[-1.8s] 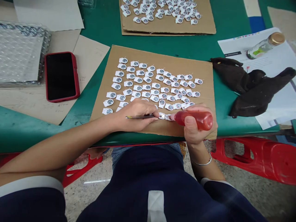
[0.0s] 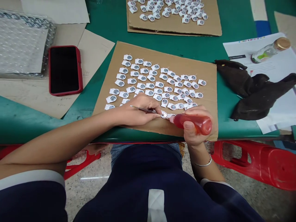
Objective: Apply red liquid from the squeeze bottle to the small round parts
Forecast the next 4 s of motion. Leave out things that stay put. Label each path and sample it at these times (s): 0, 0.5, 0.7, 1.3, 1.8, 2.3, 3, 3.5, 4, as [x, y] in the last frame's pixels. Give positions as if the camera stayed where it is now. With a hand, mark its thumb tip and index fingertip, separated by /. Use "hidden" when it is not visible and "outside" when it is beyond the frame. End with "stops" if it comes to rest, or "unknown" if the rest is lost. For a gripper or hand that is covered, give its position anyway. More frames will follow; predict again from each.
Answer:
red squeeze bottle: [192, 123] [190, 124] [189, 124] [189, 124] [219, 103] [198, 102] [178, 107] [173, 107] [174, 106]
metal tweezers with yellow end: [146, 110] [147, 107] [146, 107] [147, 106] [124, 120] [135, 135] [138, 145] [140, 147] [140, 147]
left hand: [158, 115]/[160, 116] [159, 115]/[160, 115] [159, 115]/[160, 115] [159, 114]/[160, 115] [152, 114]/[152, 113] [150, 124]/[153, 123] [149, 128]/[151, 128] [151, 129]/[151, 130] [151, 130]/[151, 130]
right hand: [183, 122]/[188, 115] [180, 124]/[186, 115] [180, 125]/[186, 115] [180, 126]/[186, 116] [240, 99]/[215, 91] [210, 97]/[196, 91] [171, 105]/[173, 99] [164, 106]/[168, 101] [164, 105]/[169, 100]

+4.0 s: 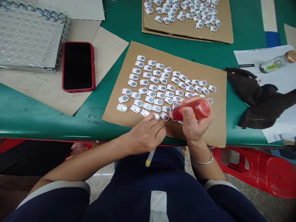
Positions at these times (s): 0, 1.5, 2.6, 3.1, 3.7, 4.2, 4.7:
red squeeze bottle: [192, 110] [197, 115] [196, 117] [195, 118] [202, 121] [195, 119] [193, 118]
metal tweezers with yellow end: [153, 149] [153, 148] [150, 139] [153, 110] [150, 106] stops
left hand: [164, 132]/[163, 132] [163, 130]/[164, 131] [160, 127]/[159, 131] [162, 117]/[163, 119] [160, 116]/[162, 116] stops
right hand: [183, 109]/[186, 104] [184, 113]/[192, 108] [185, 114]/[192, 109] [183, 116]/[189, 110] [200, 121]/[201, 112] [186, 117]/[190, 110] [182, 117]/[186, 111]

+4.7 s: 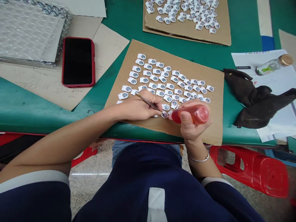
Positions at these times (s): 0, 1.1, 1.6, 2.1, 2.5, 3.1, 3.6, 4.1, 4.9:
red squeeze bottle: [191, 115] [263, 64] [228, 70] [199, 85] [191, 90] [189, 91] [189, 90] [191, 88] [192, 89]
metal tweezers with yellow end: [149, 103] [145, 102] [151, 115] [154, 125] [157, 134] [157, 133] [157, 133] [156, 132] [155, 130]
left hand: [159, 113]/[161, 113] [161, 107]/[160, 106] [165, 111]/[167, 112] unknown
right hand: [180, 113]/[185, 108] outside/[251, 57] [236, 54]/[217, 65] [191, 83]/[188, 82] [177, 93]/[181, 88] [175, 93]/[179, 88] [175, 92]/[180, 87] [176, 91]/[182, 86] [176, 93]/[184, 88]

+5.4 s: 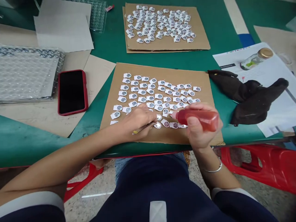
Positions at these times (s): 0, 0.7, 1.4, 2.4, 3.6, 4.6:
red squeeze bottle: [197, 119] [186, 121] [184, 121] [184, 122] [183, 123] [179, 124]
metal tweezers with yellow end: [144, 126] [144, 127] [144, 127] [143, 123] [142, 117] [141, 112]
left hand: [154, 122]/[155, 126] [154, 122]/[155, 126] [154, 123]/[155, 125] [153, 122]/[154, 123] [152, 120]/[154, 120] [153, 119]/[154, 119]
right hand: [189, 118]/[194, 106] [174, 120]/[181, 112] [173, 120]/[180, 112] [173, 121]/[180, 114] [172, 121]/[178, 114] [168, 123]/[174, 115]

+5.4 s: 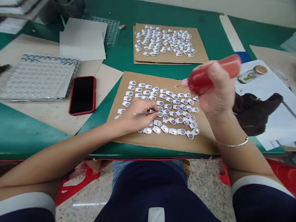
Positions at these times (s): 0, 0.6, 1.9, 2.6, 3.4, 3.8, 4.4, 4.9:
red squeeze bottle: [213, 73] [187, 93] [173, 100] [174, 100] [175, 99] [175, 99] [176, 99] [195, 107]
metal tweezers with yellow end: [146, 113] [147, 125] [155, 140] [155, 140] [154, 139] [153, 138] [153, 138] [149, 120]
left hand: [157, 114]/[157, 115] [156, 120]/[159, 121] [160, 124]/[158, 128] [160, 124]/[158, 128] [157, 123]/[157, 127] [157, 123]/[157, 127] [159, 123]/[156, 128] [155, 119]/[157, 119]
right hand: [210, 69]/[202, 73] [180, 91]/[178, 91] [163, 103]/[166, 101] [163, 101]/[166, 100] [164, 100]/[168, 99] [164, 100]/[169, 99] [163, 102]/[169, 100] [182, 108]/[188, 97]

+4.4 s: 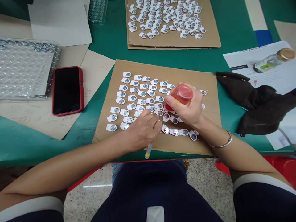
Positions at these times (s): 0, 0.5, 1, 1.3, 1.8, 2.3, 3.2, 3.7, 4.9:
red squeeze bottle: [179, 96] [207, 111] [192, 121] [188, 119] [187, 118] [187, 119] [189, 122] [186, 121] [183, 122]
metal tweezers with yellow end: [151, 142] [147, 120] [145, 122] [144, 123] [144, 122] [143, 121] [143, 119] [143, 118] [143, 114]
left hand: [158, 124]/[155, 130] [154, 118]/[156, 119] [154, 118]/[155, 120] [153, 119]/[155, 120] [153, 119]/[154, 120] [154, 118]/[154, 120] [154, 117]/[156, 119] [154, 117]/[155, 118] [154, 116]/[155, 116]
right hand: [164, 100]/[171, 97] [189, 111]/[197, 96] [181, 119]/[188, 112] [177, 118]/[184, 111] [175, 118]/[183, 110] [175, 118]/[182, 112] [178, 119]/[185, 113] [175, 119]/[182, 112] [172, 120]/[178, 113]

